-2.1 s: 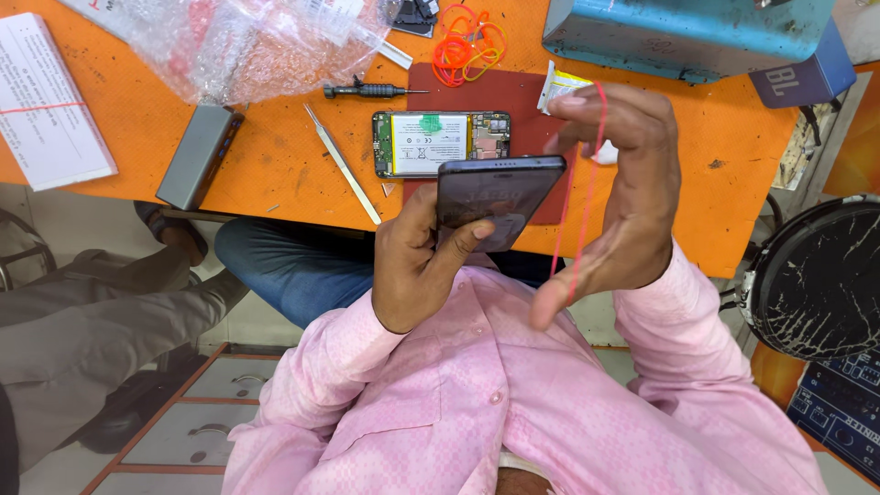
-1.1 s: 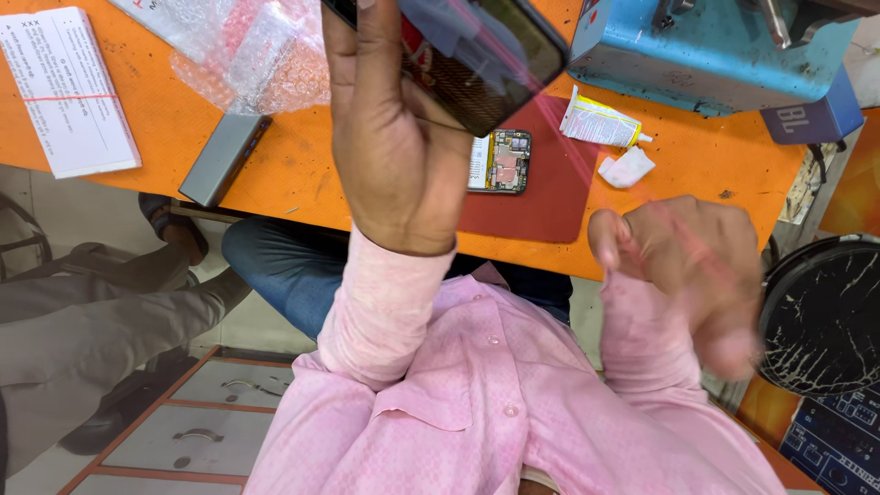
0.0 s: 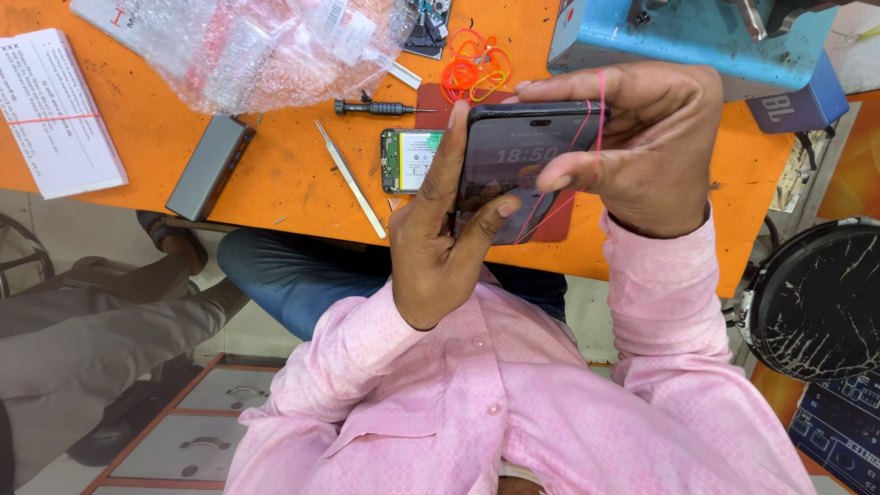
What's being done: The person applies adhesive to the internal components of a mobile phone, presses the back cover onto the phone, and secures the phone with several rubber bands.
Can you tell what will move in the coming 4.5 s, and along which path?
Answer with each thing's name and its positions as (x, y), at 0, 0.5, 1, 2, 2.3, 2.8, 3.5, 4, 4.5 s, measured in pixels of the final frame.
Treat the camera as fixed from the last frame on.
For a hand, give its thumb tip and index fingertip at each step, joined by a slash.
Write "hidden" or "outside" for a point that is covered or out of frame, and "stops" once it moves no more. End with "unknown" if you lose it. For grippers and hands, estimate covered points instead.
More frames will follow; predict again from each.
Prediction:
black smartphone: (523, 168) (508, 195) (514, 213) (425, 124) (426, 122) (461, 216) (403, 211) (404, 202) (457, 210)
pink rubber band: (567, 158) (535, 204) (540, 224) (456, 121) (449, 116) (463, 189) (374, 200) (372, 192) (426, 201)
left hand: (516, 206)/(454, 121) (500, 215)/(458, 111) (507, 234)/(472, 128) (431, 137)/(347, 91) (431, 143)/(370, 105) (439, 244)/(433, 208) (417, 227)/(408, 193) (420, 225)/(405, 185) (458, 235)/(455, 189)
right hand: (533, 182)/(537, 99) (597, 115)/(586, 99) (576, 131)/(579, 108) (504, 214)/(520, 209) (503, 208)/(515, 178) (502, 174)/(489, 169) (494, 62)/(487, 46) (501, 82)/(504, 79) (554, 169)/(532, 181)

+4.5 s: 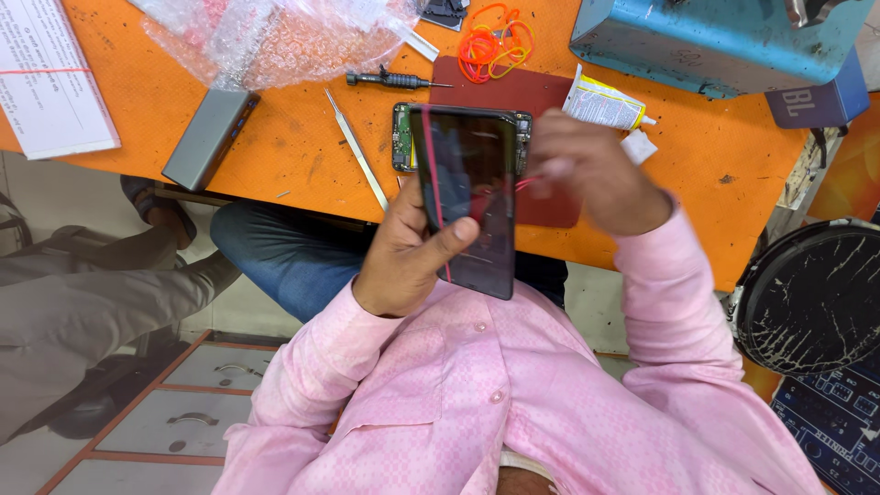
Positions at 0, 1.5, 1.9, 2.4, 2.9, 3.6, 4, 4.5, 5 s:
black smartphone: (467, 197) (369, 37) (529, 137) (515, 213) (504, 222) (480, 221) (457, 206) (418, 197) (429, 177)
pink rubber band: (436, 186) (354, 83) (482, 127) (487, 219) (477, 199) (472, 201) (442, 186) (407, 186) (431, 133)
pink rubber band: (523, 184) (550, 151) (565, 138) (562, 205) (519, 233) (494, 244) (470, 222) (417, 186) (440, 147)
left hand: (467, 223)/(466, 175) outside (519, 182)/(414, 57) (506, 250)/(469, 171) (502, 250)/(466, 137) (494, 263)/(468, 146) (466, 254)/(424, 173) (446, 242)/(423, 165) (445, 237)/(460, 139)
right hand: (572, 159)/(546, 171) (703, 329)/(672, 325) (561, 247)/(533, 122) (522, 240)/(524, 174) (615, 137)/(570, 151) (539, 166)/(504, 166) (511, 165)/(478, 174) (506, 28)/(502, 16) (503, 166)/(507, 159)

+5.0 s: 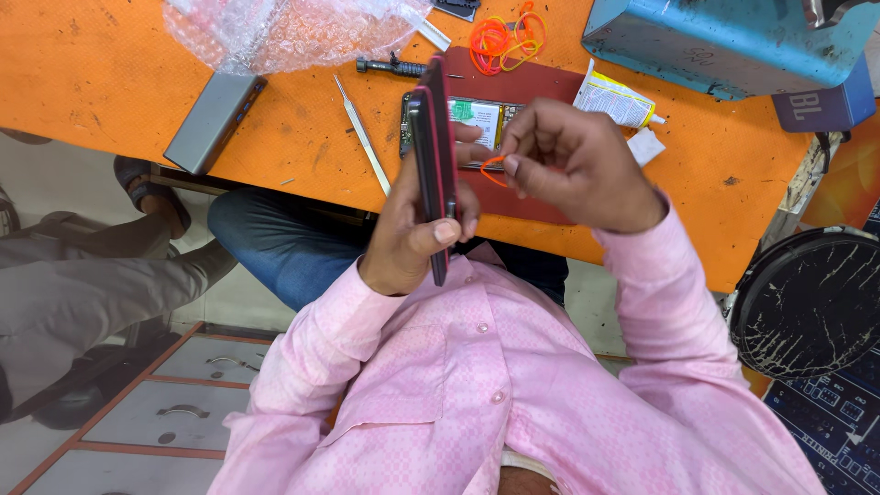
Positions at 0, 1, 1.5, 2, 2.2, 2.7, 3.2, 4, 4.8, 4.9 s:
black smartphone: (437, 168) (504, 238) (341, 92) (477, 204) (385, 88) (525, 202) (470, 132) (501, 167) (478, 155) (482, 160)
pink rubber band: (440, 124) (533, 217) (315, 60) (499, 188) (360, 74) (418, 86) (479, 97) hidden (462, 123) (468, 130)
pink rubber band: (448, 138) (524, 265) (334, 67) (490, 230) (393, 81) (445, 126) (497, 172) hidden (498, 170) (504, 175)
orange rubber band: (495, 169) (626, 237) (489, 211) (456, 198) (486, 211) (479, 189) (473, 173) (514, 174) (471, 170) (475, 173)
left hand: (453, 228)/(467, 131) (506, 263)/(507, 177) (413, 133)/(355, 60) (471, 222)/(454, 154) (443, 142)/(383, 48) (482, 172)/(488, 149) (482, 189)/(455, 100) (467, 167)/(475, 132) (505, 217)/(444, 100) (513, 230)/(453, 104)
right hand: (510, 160)/(515, 152) (535, 324)/(611, 178) (685, 399)/(673, 340) (523, 235)/(508, 224) (618, 340)/(560, 292) (463, 192)/(442, 178) (536, 245)/(509, 238) (495, 192)/(497, 159) (509, 217)/(521, 202) (512, 223)/(521, 211)

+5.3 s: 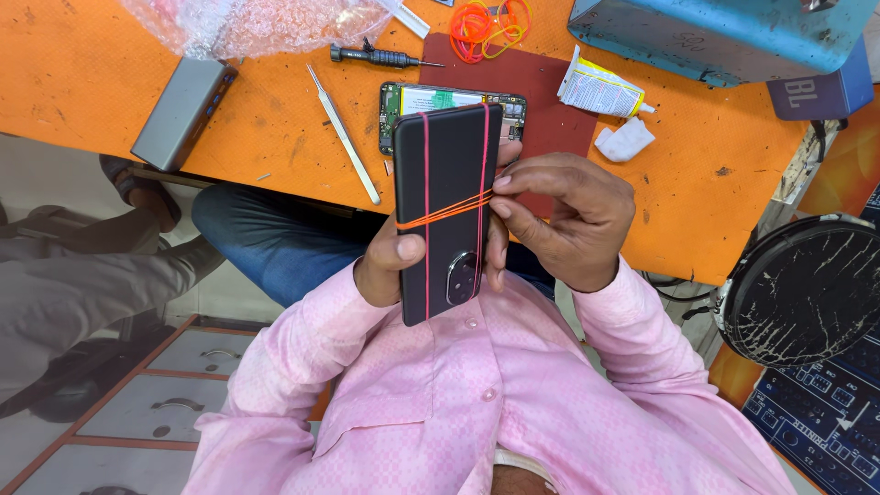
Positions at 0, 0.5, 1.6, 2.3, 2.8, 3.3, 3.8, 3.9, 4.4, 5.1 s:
black smartphone: (445, 210) (398, 198) (411, 209) (497, 242) (483, 191) (365, 115) (460, 198) (423, 169) (421, 157) (427, 206)
pink rubber band: (483, 193) (423, 173) (440, 158) (512, 270) (448, 196) (378, 114) (472, 221) (444, 202) (438, 164) (420, 186)
pink rubber band: (426, 213) (388, 201) (401, 217) (526, 234) (436, 153) (328, 56) (475, 184) (408, 140) (417, 197) (440, 225)
orange rubber band: (445, 212) (402, 194) (410, 214) hidden hidden (357, 134) (429, 214) (405, 184) (401, 154) (388, 197)
yellow rubber band: (505, 37) (505, 37) (619, 182) (520, 204) (550, 225) (441, 213) (474, 211) (436, 175) hidden hidden
left hand: (420, 246)/(507, 141) (354, 207)/(440, 142) (367, 184)/(468, 148) (504, 260)/(497, 183) (473, 208)/(487, 149) (465, 172)/(343, 50) (474, 218)/(459, 148) (477, 206)/(412, 111) (388, 100)/(309, 46) (467, 243)/(433, 157)
right hand: (500, 201)/(511, 183) (513, 112)/(519, 93) (834, 112)/(810, 110) (501, 255)/(500, 175) (536, 264)/(468, 82) (696, 361)/(651, 264) (515, 259)/(476, 197) (560, 248)/(509, 159) (474, 204)/(457, 166) (487, 95)/(484, 110)

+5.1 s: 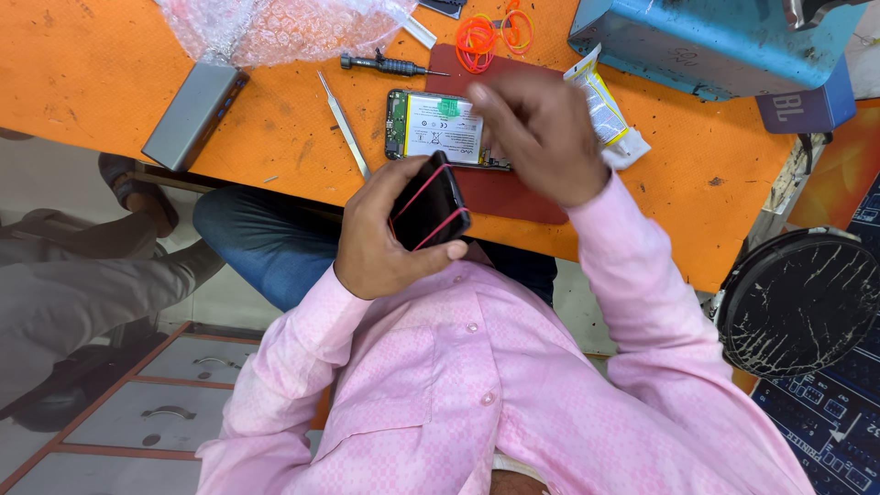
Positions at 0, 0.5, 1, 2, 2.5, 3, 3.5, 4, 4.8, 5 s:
black smartphone: (426, 209) (400, 202) (394, 193) (484, 241) (352, 82) (352, 125) (439, 210) (438, 206) (404, 166) (413, 185)
pink rubber band: (419, 190) (391, 185) hidden hidden (323, 76) (329, 111) hidden hidden hidden hidden
pink rubber band: (439, 228) (406, 205) (396, 172) (498, 271) (372, 117) (392, 164) hidden hidden hidden hidden
orange rubber band: (389, 199) (381, 224) (396, 246) hidden hidden hidden hidden hidden hidden hidden
yellow rubber band: hidden (381, 291) (396, 282) (352, 188) (357, 186) (362, 184) (366, 182) (354, 185) (299, 159) (330, 172)
orange rubber band: hidden hidden (493, 132) (522, 214) (459, 131) (436, 188) (530, 161) (536, 146) (534, 181) (489, 169)
left hand: (465, 246)/(432, 162) (425, 227)/(414, 155) (395, 196)/(411, 124) (501, 288)/(497, 198) (442, 145)/(332, 37) (437, 159)/(319, 56) (496, 217)/(502, 194) (498, 216)/(497, 185) (473, 177)/(477, 128) (467, 198)/(472, 164)
right hand: (485, 105)/(482, 120) (495, 29)/(493, 13) (492, 92)/(495, 95) (486, 280)/(516, 170) (641, 260)/(586, 128) (528, 306)/(518, 325) (501, 153)/(461, 115) (498, 135)/(481, 117) (482, 243)/(481, 128) (490, 228)/(472, 192)

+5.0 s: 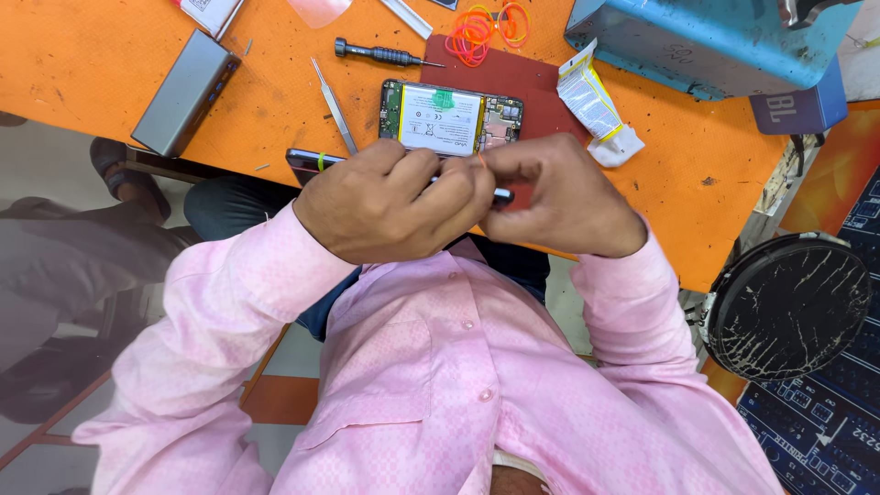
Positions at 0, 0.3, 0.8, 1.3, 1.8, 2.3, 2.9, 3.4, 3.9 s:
black smartphone: (406, 179) (435, 199) (435, 188) (426, 168) (418, 164) (426, 160) (440, 163) (448, 149) (519, 270)
pink rubber band: hidden (431, 181) (427, 169) (419, 150) (414, 144) (427, 125) (448, 133) (439, 123) (554, 270)
pink rubber band: hidden (451, 226) (449, 210) (428, 156) (424, 150) (437, 131) (458, 139) (469, 162) (527, 302)
orange rubber band: hidden hidden (411, 221) hidden hidden hidden hidden (411, 186) hidden
yellow rubber band: (322, 162) (344, 187) (379, 227) (409, 260) (405, 259) (418, 251) (413, 259) hidden hidden
orange rubber band: (483, 165) (451, 195) (467, 166) (438, 103) (427, 100) (427, 87) (455, 99) (485, 115) (581, 287)
pink rubber band: hidden hidden hidden hidden hidden (473, 165) (508, 183) (557, 226) (602, 226)
left hand: (460, 192)/(465, 157) (472, 234)/(435, 149) (449, 239)/(413, 139) (449, 210)/(434, 124) (438, 203)/(428, 119) (427, 197)/(455, 114) (432, 206)/(473, 137) (458, 232)/(427, 89) (478, 267)/(500, 204)
right hand: (482, 224)/(464, 188) (514, 180)/(482, 174) (474, 140)/(472, 170) (478, 52)/(477, 40) (487, 38)/(491, 32) (482, 160)/(490, 153) (551, 171)/(552, 184) (531, 258)/(532, 214) (521, 257)/(565, 180)

